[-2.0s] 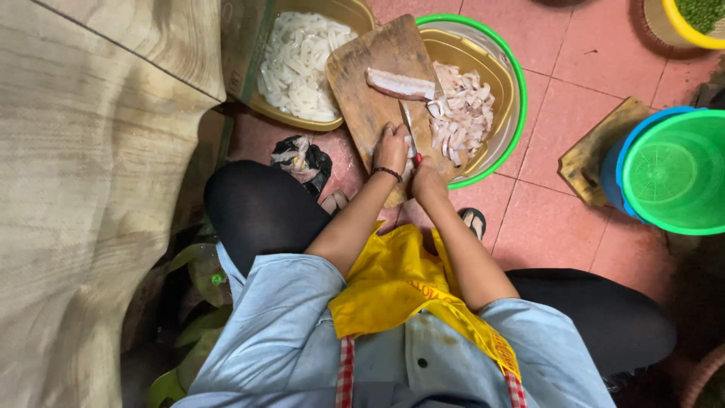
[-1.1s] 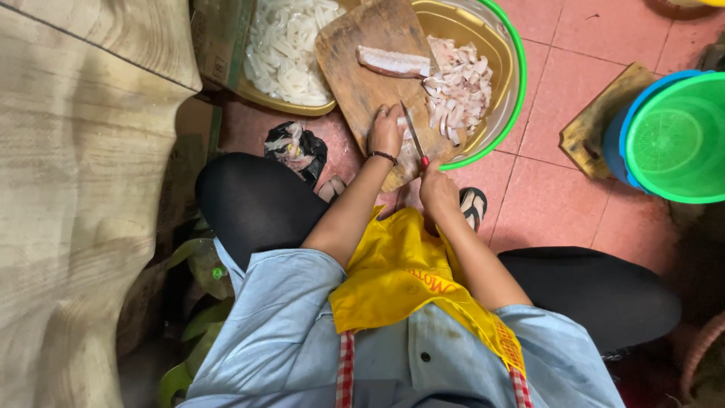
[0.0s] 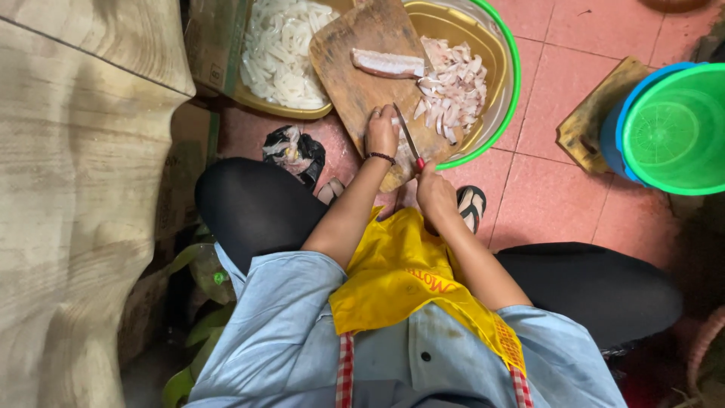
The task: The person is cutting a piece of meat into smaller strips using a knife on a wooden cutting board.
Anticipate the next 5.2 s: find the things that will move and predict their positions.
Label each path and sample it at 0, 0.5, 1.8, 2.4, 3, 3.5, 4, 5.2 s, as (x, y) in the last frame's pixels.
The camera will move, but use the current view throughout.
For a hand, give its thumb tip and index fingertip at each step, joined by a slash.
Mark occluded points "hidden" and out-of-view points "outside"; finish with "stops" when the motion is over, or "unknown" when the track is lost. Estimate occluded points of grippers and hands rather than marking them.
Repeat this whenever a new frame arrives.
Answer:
red-handled knife: (413, 150) (404, 129) (411, 149) (419, 171) (411, 150) (405, 137) (405, 130) (414, 140)
left hand: (396, 125)/(394, 115) (395, 123)/(393, 114) (396, 124)/(392, 115) (393, 124)/(388, 113) (393, 127)/(390, 114) (393, 128)/(391, 116) (395, 124)/(394, 114) (383, 83)/(387, 69)
right hand: (421, 174)/(430, 174) (416, 154)/(419, 152) (422, 172)/(426, 172) (427, 197)/(434, 194) (418, 173)/(426, 174) (413, 160)/(420, 159) (413, 157)/(420, 156) (434, 159)/(440, 149)

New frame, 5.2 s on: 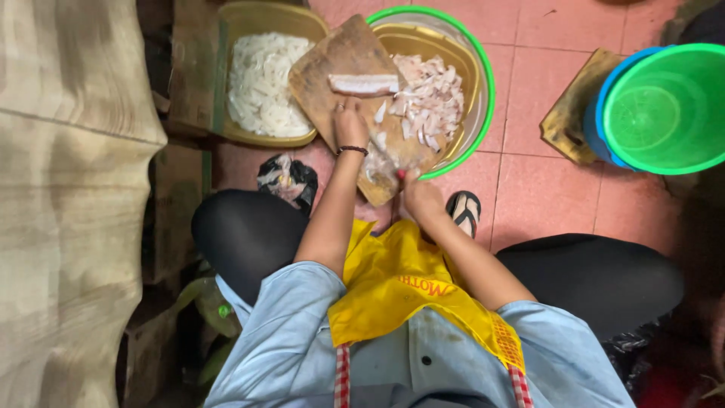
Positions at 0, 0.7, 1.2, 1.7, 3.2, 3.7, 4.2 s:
red-handled knife: (391, 164) (436, 153) (438, 151) (432, 160) (399, 148) (395, 149) (385, 133)
long meat fillet: (364, 84) (376, 97) (375, 125) (382, 123) (366, 128) (372, 126) (375, 124)
left hand: (357, 114)/(359, 101) (373, 114)/(364, 96) (348, 129)/(348, 124) (380, 137)/(373, 119) (319, 109)/(320, 102) (377, 133)/(371, 120) (378, 134)/(373, 119)
right hand: (412, 180)/(417, 170) (455, 174)/(458, 168) (440, 165)/(435, 182) (434, 181)/(443, 185) (411, 170)/(416, 169) (411, 172)/(415, 170) (401, 153)/(401, 152)

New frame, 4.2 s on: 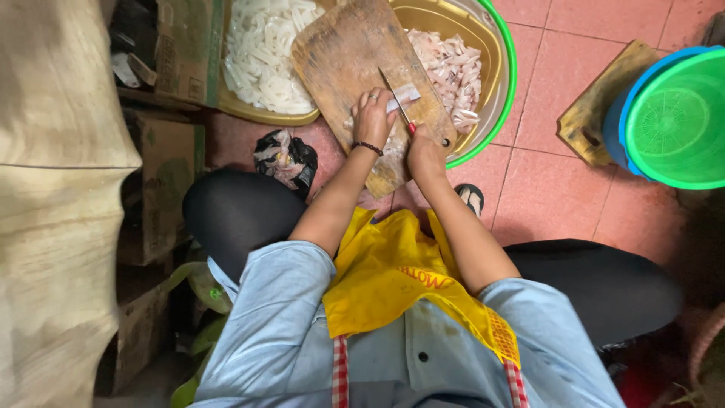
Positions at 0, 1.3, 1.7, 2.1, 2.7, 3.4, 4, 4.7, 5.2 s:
red-handled knife: (403, 113) (383, 122) (401, 152) (433, 166) (434, 165) (439, 157) (423, 160) (422, 158) (427, 156)
long meat fillet: (393, 102) (375, 109) hidden hidden hidden hidden hidden hidden hidden
square meat piece: hidden (411, 103) (411, 103) (411, 103) (411, 103) (425, 126) (409, 129) stops
rectangular pink meat piece: hidden hidden (390, 112) (390, 111) (394, 134) (365, 112) stops
tapered pink meat piece: hidden hidden (338, 87) (353, 93) stops
left hand: (396, 115)/(392, 98) (376, 119)/(369, 108) (345, 96)/(333, 82) (393, 119)/(394, 98) (401, 144)/(397, 117) (418, 126)/(425, 120) (398, 134)/(405, 118) (413, 132)/(412, 117) (394, 125)/(397, 113)
right hand: (419, 137)/(419, 136) (402, 144)/(403, 140) (414, 171)/(420, 168) (440, 190)/(449, 190) (439, 187)/(449, 188) (446, 182)/(451, 180) (428, 183)/(436, 181) (427, 184)/(433, 182) (435, 184)/(437, 179)

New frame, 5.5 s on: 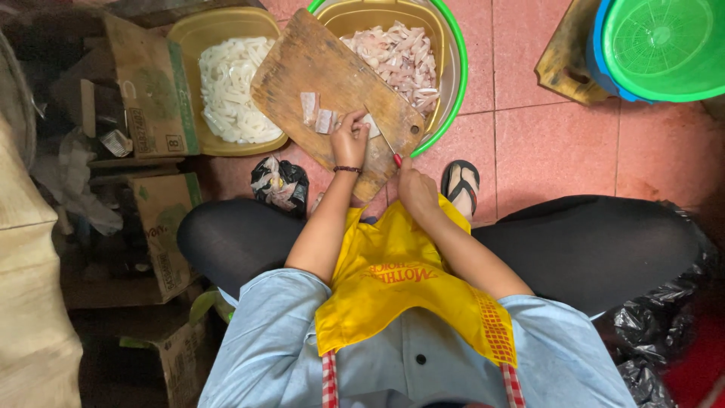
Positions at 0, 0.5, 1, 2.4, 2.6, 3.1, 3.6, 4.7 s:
red-handled knife: (390, 146) (388, 148) (383, 141) (389, 146) (390, 133) (392, 149) (401, 167) (401, 155)
right hand: (404, 172)/(408, 167) (404, 175)/(406, 167) (397, 167)/(398, 162) (401, 172)/(408, 167) (403, 158)/(406, 149) (403, 173)/(413, 170) (412, 188)/(420, 184) (415, 179)/(423, 178)

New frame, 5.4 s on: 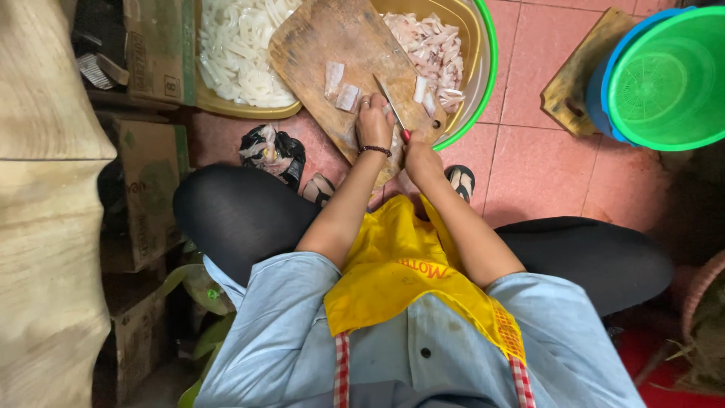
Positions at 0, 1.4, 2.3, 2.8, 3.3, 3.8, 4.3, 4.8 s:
red-handled knife: (398, 120) (416, 142) (412, 136) (420, 145) (414, 137) (423, 142) stops
square meat piece: (389, 112) (394, 114) (394, 109) (394, 110) (400, 113) stops
left hand: (389, 113)/(383, 102) (398, 120)/(391, 105) (398, 114)/(392, 106) (396, 112)/(391, 105) (395, 115)/(392, 108) stops
right hand: (408, 146)/(416, 142) (424, 166)/(433, 162) (418, 161)/(427, 157) (428, 169)/(437, 168) (422, 161)/(431, 156) (428, 166)/(437, 162) stops

